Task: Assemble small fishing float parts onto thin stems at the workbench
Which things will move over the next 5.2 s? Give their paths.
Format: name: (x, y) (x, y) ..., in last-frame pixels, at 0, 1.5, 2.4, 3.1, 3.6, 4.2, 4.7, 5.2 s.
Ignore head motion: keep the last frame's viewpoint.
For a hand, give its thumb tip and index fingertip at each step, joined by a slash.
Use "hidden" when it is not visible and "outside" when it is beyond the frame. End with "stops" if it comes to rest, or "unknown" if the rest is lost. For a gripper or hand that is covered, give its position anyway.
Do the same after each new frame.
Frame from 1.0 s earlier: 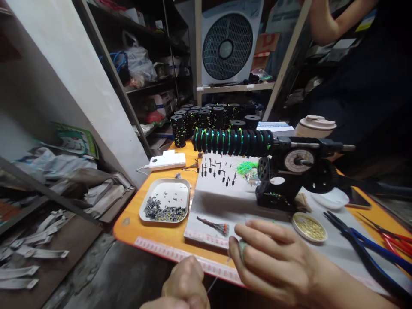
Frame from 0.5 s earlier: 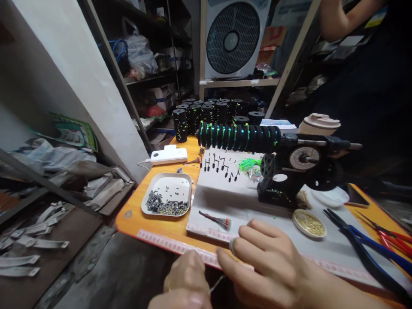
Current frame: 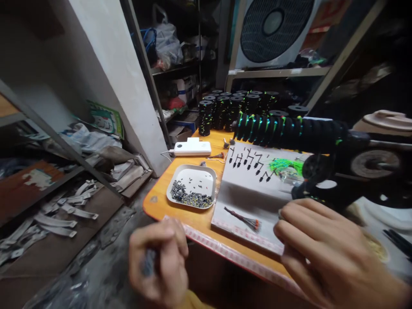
bundle of thin stems with dark gray tips: hidden (226, 217) (233, 227) (234, 228) (241, 227) (237, 231) (247, 225) (235, 221)
right hand: (285, 230)/(294, 252) (276, 240)/(266, 254) (277, 249)/(285, 273) (276, 251)/(291, 278) (278, 253)/(294, 281) (271, 243)/(277, 263) (277, 240)/(266, 243) (286, 244)/(272, 234)

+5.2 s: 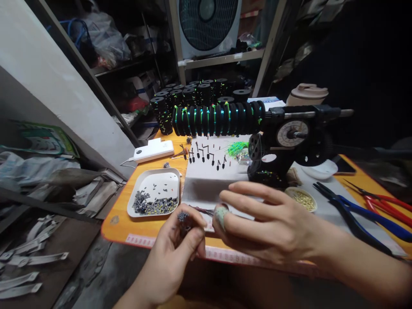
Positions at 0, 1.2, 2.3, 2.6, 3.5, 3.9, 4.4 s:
bundle of thin stems with dark gray tips: (184, 222) (165, 229) (189, 224) (195, 227) (193, 235) (182, 236) (123, 255)
left hand: (202, 224)/(204, 225) (191, 215)/(188, 212) (200, 221)/(200, 237) (201, 221)/(205, 238) (212, 225)/(211, 232) (200, 220)/(201, 222) (152, 225)/(153, 213)
right hand: (221, 235)/(216, 226) (223, 239)/(215, 246) (220, 214)/(216, 224) (220, 208)/(220, 217) (221, 228)/(213, 219) (225, 228)/(210, 224) (234, 216)/(222, 222)

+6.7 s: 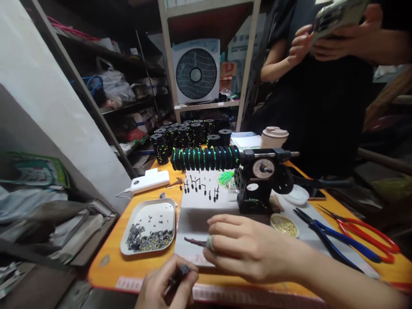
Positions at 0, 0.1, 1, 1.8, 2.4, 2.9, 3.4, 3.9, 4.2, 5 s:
bundle of thin stems with orange tips: (198, 242) (198, 242) (198, 241) (189, 242) (200, 244) (176, 261) (185, 265) (165, 257) (204, 245) (205, 242)
bundle of thin stems with dark gray tips: hidden hidden (187, 249) (180, 248) (193, 251) (168, 270) (175, 272) (159, 267) (191, 253) (195, 255)
right hand: (213, 256)/(209, 256) (217, 250)/(215, 252) (213, 242)/(207, 249) (221, 250)/(217, 258) (218, 241)/(216, 251) (215, 248)/(211, 258) (214, 250)/(208, 258) (222, 245)/(220, 254) (223, 245)/(223, 253) (217, 245)/(212, 252)

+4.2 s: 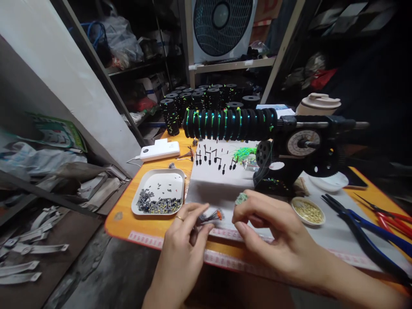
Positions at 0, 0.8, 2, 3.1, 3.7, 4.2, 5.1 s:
bundle of thin stems with dark gray tips: (200, 223) (205, 227) (186, 231) (155, 194) (192, 221) (196, 225) (202, 244)
left hand: (205, 222)/(209, 210) (218, 224)/(217, 232) (196, 224)/(195, 226) (165, 197)/(166, 201) (216, 221)/(210, 221) (223, 226)/(215, 228) (228, 240)/(227, 253)
right hand: (238, 222)/(238, 231) (231, 222)/(224, 228) (230, 239)/(221, 246) (229, 231)/(222, 239) (234, 231)/(242, 242) (233, 231)/(240, 242) (241, 197)/(237, 200)

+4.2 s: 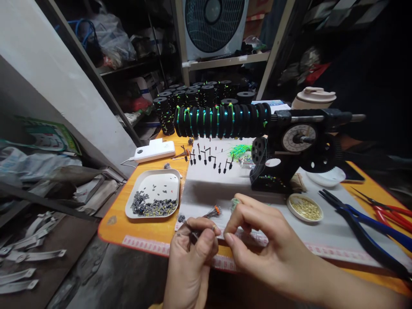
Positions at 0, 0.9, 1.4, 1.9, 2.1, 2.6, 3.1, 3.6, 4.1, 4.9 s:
bundle of thin stems with dark gray tips: (189, 228) (196, 248) (177, 237) (156, 225) (181, 217) (206, 229) (181, 230) (189, 236) (193, 233) (145, 229)
left hand: (217, 229)/(209, 230) (222, 243)/(222, 256) unknown
right hand: (228, 233)/(235, 245) (236, 197)/(231, 200) (221, 271)/(204, 259) (217, 243)/(209, 250) (212, 217)/(208, 225) (216, 222)/(210, 230) (218, 223)/(210, 230) (219, 227)/(209, 231) (219, 230)/(207, 234) (231, 221)/(229, 230)

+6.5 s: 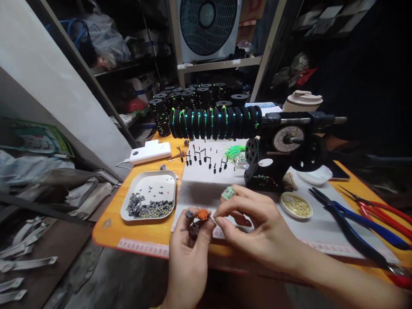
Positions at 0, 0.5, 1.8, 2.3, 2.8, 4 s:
bundle of thin stems with orange tips: (202, 216) (183, 225) (192, 224) (177, 216) (203, 216) (203, 216)
bundle of thin stems with dark gray tips: (192, 223) (174, 230) (183, 230) (167, 225) (177, 219) (180, 243)
left hand: (209, 217)/(207, 214) (193, 221)/(193, 231) (202, 220)/(200, 225) (184, 217)/(185, 219) (188, 217)/(191, 213) (187, 233)/(191, 236)
right hand: (218, 218)/(216, 223) (216, 226)/(208, 231) (216, 221)/(208, 227) (226, 216)/(226, 224) (219, 224)/(212, 228) (214, 228)/(207, 233)

